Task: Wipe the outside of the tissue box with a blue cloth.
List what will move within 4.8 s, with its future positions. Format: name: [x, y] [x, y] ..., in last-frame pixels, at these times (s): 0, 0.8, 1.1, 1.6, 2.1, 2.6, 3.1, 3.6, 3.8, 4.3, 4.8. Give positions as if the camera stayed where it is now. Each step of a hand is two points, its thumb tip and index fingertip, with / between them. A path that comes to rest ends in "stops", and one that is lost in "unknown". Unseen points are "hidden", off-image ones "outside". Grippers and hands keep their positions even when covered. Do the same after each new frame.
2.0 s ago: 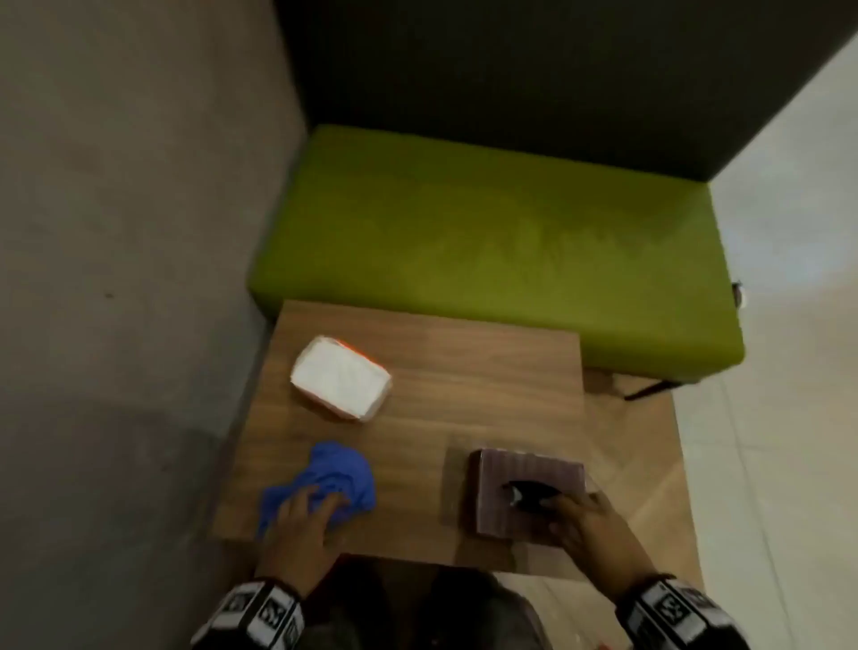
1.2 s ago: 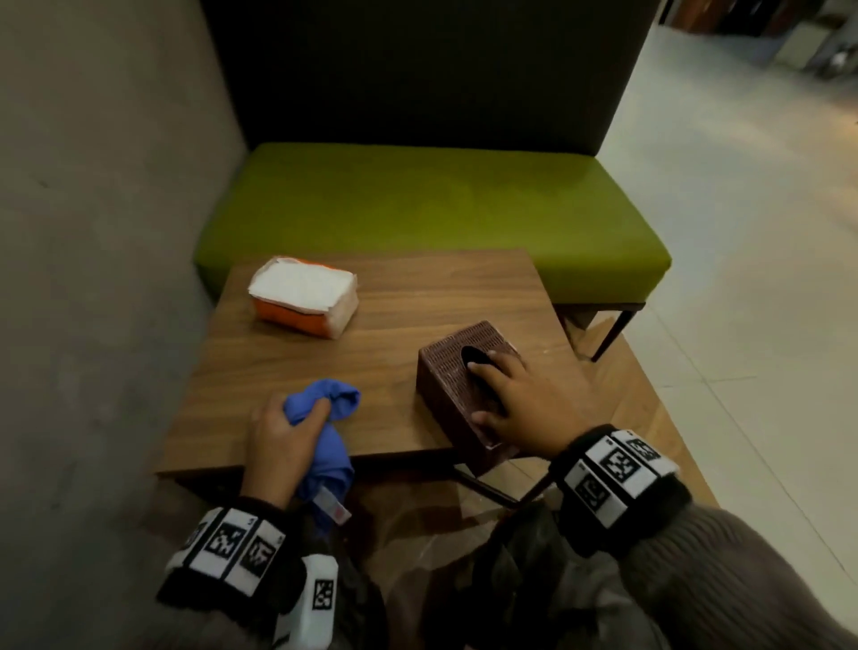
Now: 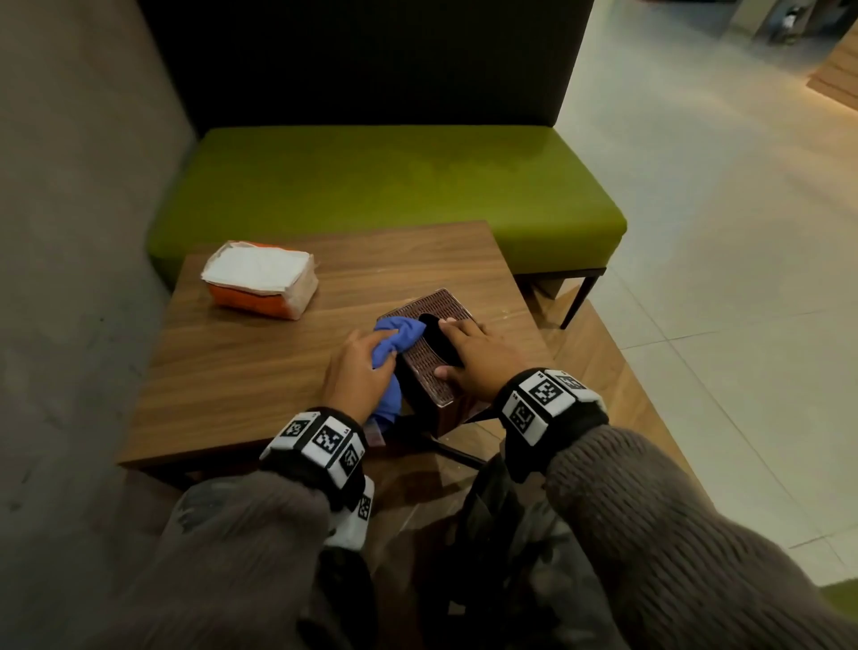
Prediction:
blue cloth: [391, 351] [417, 399] [388, 331] [413, 386] [414, 413] [374, 362] [365, 358] [371, 363] [416, 434] [368, 335] [365, 351]
brown woven tissue box: [437, 354] [429, 352] [435, 357] [426, 345] [426, 344] [433, 364] [429, 358] [422, 357] [416, 353] [421, 351] [418, 360]
left hand: [392, 349]/[399, 330] [423, 396]/[428, 381] [389, 338]/[386, 321] [417, 391]/[420, 378] [418, 419]/[422, 396] [359, 379]/[373, 354] [358, 361]/[363, 346] [370, 372]/[378, 365] [419, 437]/[426, 411] [369, 336]/[370, 332] [360, 357]/[363, 340]
right hand: [436, 368]/[441, 317] [437, 363]/[439, 315] [431, 365]/[423, 326] [428, 363]/[418, 322] [426, 360]/[418, 320] [421, 382]/[411, 328] [417, 366]/[405, 322] [426, 360]/[406, 320] [426, 360]/[406, 322] [418, 359]/[404, 318] [418, 364]/[411, 320]

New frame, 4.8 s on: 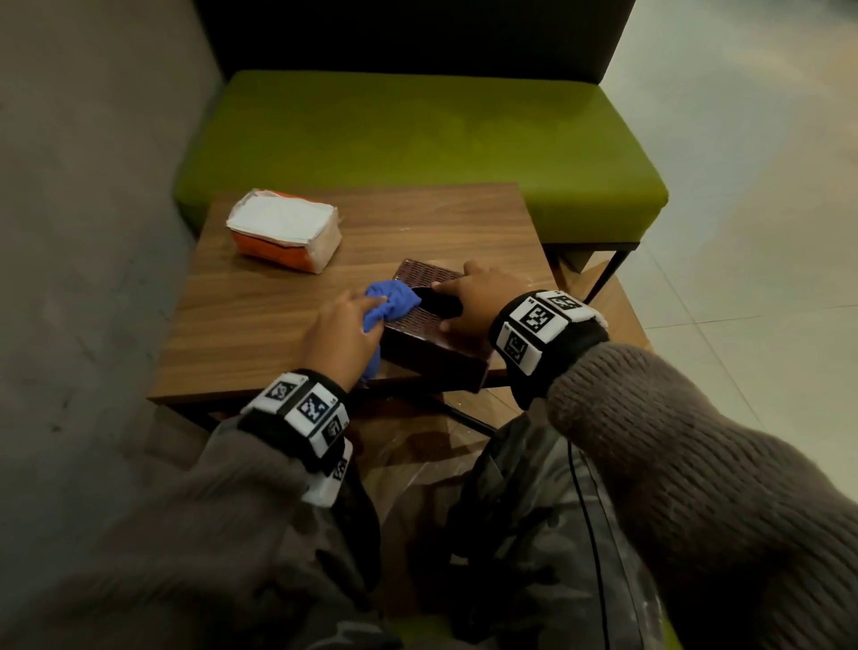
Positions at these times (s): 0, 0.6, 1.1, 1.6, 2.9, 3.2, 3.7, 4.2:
blue cloth: [385, 308] [380, 326] [378, 321] [402, 331] [404, 348] [400, 338] [386, 328] [409, 352]
brown woven tissue box: [437, 322] [429, 331] [427, 331] [427, 323] [418, 308] [439, 327] stops
left hand: [380, 314]/[384, 297] [375, 335]/[380, 327] [377, 332]/[384, 324] [399, 351]/[404, 325] [412, 353]/[407, 343] [391, 352]/[402, 327] [383, 334]/[385, 326] [419, 390]/[412, 348]
right hand: [437, 325]/[433, 281] [434, 338]/[421, 279] [432, 335]/[425, 282] [433, 329]/[427, 276] [428, 324]/[426, 277] [427, 324]/[421, 283] [427, 339]/[423, 288] [437, 331]/[423, 287]

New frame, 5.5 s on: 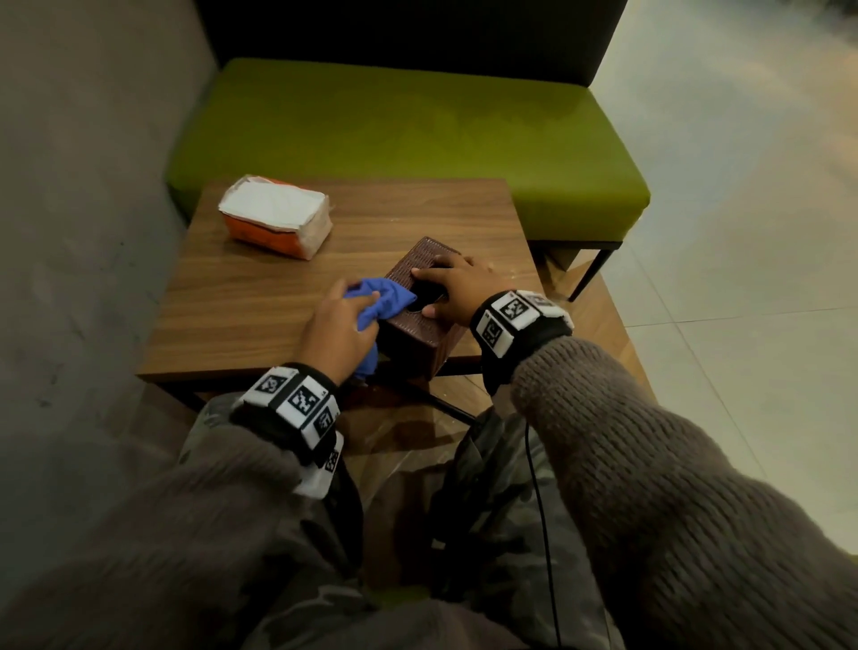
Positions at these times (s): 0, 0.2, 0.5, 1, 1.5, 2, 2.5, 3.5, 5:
blue cloth: [378, 306] [384, 319] [411, 340] [394, 300] [435, 335] [414, 332] [434, 345] [367, 326] [383, 289]
brown woven tissue box: [425, 304] [415, 291] [397, 287] [393, 288] [391, 296] [386, 298] [385, 301] [390, 309] [404, 315]
left hand: [371, 315]/[381, 295] [375, 333]/[382, 309] [400, 352]/[415, 331] [394, 292]/[393, 281] [431, 355]/[446, 331] [423, 328]/[415, 319] [436, 359]/[438, 339] [369, 333]/[377, 313] [393, 280]/[397, 262]
right hand: [424, 311]/[417, 264] [437, 323]/[473, 281] [390, 349]/[472, 292] [400, 352]/[460, 271] [402, 361]/[451, 282] [401, 365]/[449, 284] [404, 356]/[449, 282] [403, 367]/[440, 279] [407, 370]/[441, 280]

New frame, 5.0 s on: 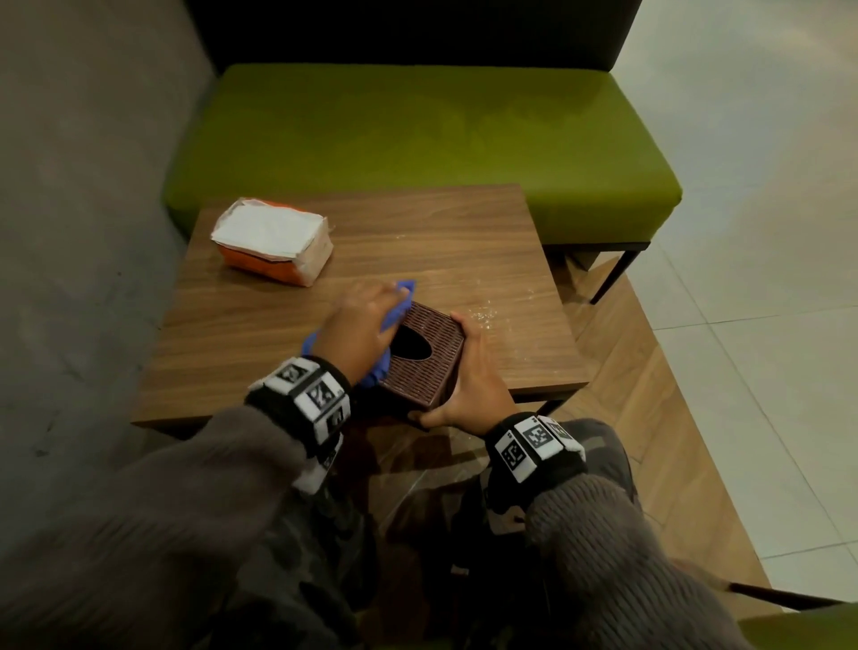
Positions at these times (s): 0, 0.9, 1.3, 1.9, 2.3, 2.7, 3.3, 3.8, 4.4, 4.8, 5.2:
blue cloth: [386, 326] [425, 359] [432, 360] [384, 306] [388, 300] [386, 362] [399, 373] [365, 356] [399, 391] [394, 368] [385, 381]
brown woven tissue box: [409, 354] [385, 342] [386, 342] [409, 347] [405, 350] [390, 342] [389, 338] [399, 345] [404, 338] [406, 353] [400, 359]
left hand: [396, 316]/[401, 295] [431, 326]/[441, 310] [437, 340]/[450, 322] [378, 266]/[371, 278] [390, 294]/[402, 284] [388, 375]/[392, 346] [396, 382]/[399, 360] [382, 348]/[389, 341] [408, 346]/[394, 350] [408, 376]/[400, 375] [402, 387]/[406, 381]
right hand: [414, 415]/[450, 313] [411, 412]/[457, 323] [411, 413]/[455, 328] [407, 416]/[457, 327] [407, 416]/[454, 321] [407, 416]/[453, 325] [403, 412]/[457, 323] [410, 415]/[449, 321] [384, 419]/[436, 323] [400, 426]/[431, 317] [413, 432]/[422, 317]

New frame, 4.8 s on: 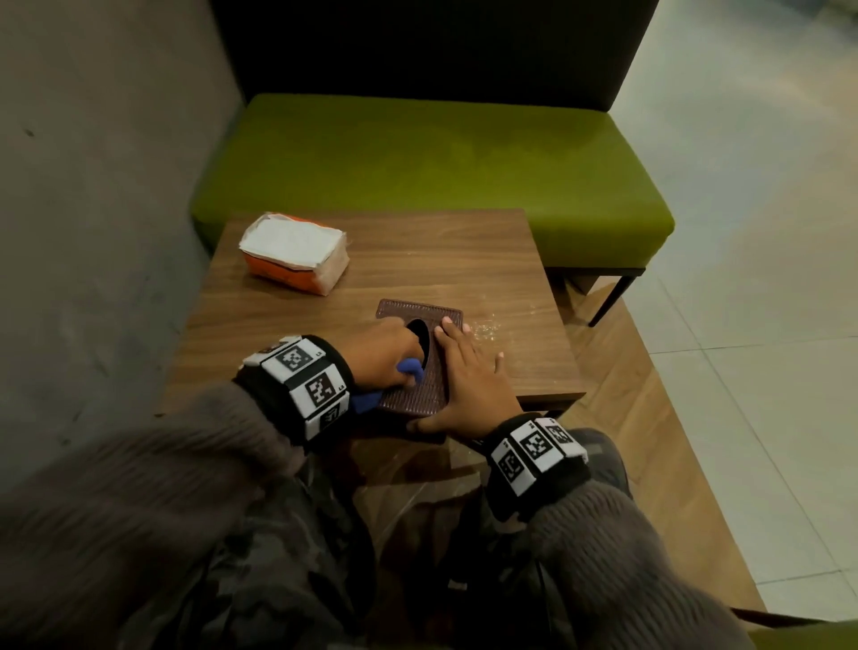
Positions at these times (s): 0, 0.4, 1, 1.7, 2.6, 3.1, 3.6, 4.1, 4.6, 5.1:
blue cloth: [406, 369] [398, 381] [419, 387] [381, 355] [350, 415] [362, 383] [329, 367] [421, 364] [395, 323] [418, 347]
brown woven tissue box: [417, 357] [411, 362] [409, 348] [415, 368] [407, 339] [404, 361] [418, 383] [405, 366] [421, 360] [403, 351]
left hand: [419, 376]/[411, 376] [414, 386]/[416, 382] [442, 368]/[452, 362] [392, 356]/[406, 355] [386, 345]/[368, 341] [389, 405]/[394, 294] [343, 301]/[304, 268] [415, 377]/[432, 331] [391, 336]/[410, 292] [405, 363]/[427, 322]
right hand: [409, 424]/[441, 325] [421, 429]/[433, 325] [420, 421]/[439, 333] [433, 427]/[435, 334] [377, 401]/[467, 313] [398, 425]/[479, 267] [428, 448]/[463, 346] [408, 432]/[456, 341] [402, 414]/[459, 321] [404, 420]/[462, 326]

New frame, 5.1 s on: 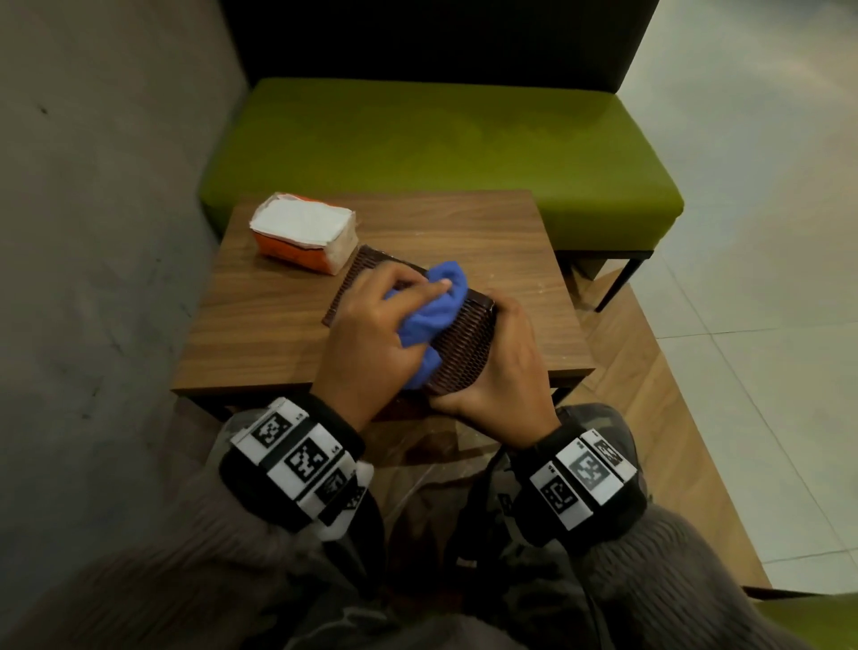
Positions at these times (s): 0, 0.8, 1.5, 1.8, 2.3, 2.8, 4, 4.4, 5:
blue cloth: [433, 314] [437, 334] [418, 323] [419, 349] [382, 341] [353, 287] [308, 380] [332, 387] [407, 367]
brown woven tissue box: [418, 319] [406, 324] [411, 341] [400, 332] [423, 337] [425, 332] [436, 346] [437, 357] [432, 327]
left hand: [421, 329]/[442, 289] [428, 345]/[449, 302] [419, 322]/[437, 282] [424, 361]/[432, 315] [386, 348]/[397, 307] [368, 261]/[365, 259] [351, 384]/[355, 249] [373, 414]/[384, 281] [426, 394]/[450, 260]
right hand: [419, 386]/[475, 294] [414, 390]/[466, 299] [403, 402]/[459, 307] [409, 398]/[463, 303] [425, 404]/[481, 303] [427, 399]/[483, 296] [466, 414]/[506, 311] [474, 418]/[499, 306] [398, 377]/[457, 290]

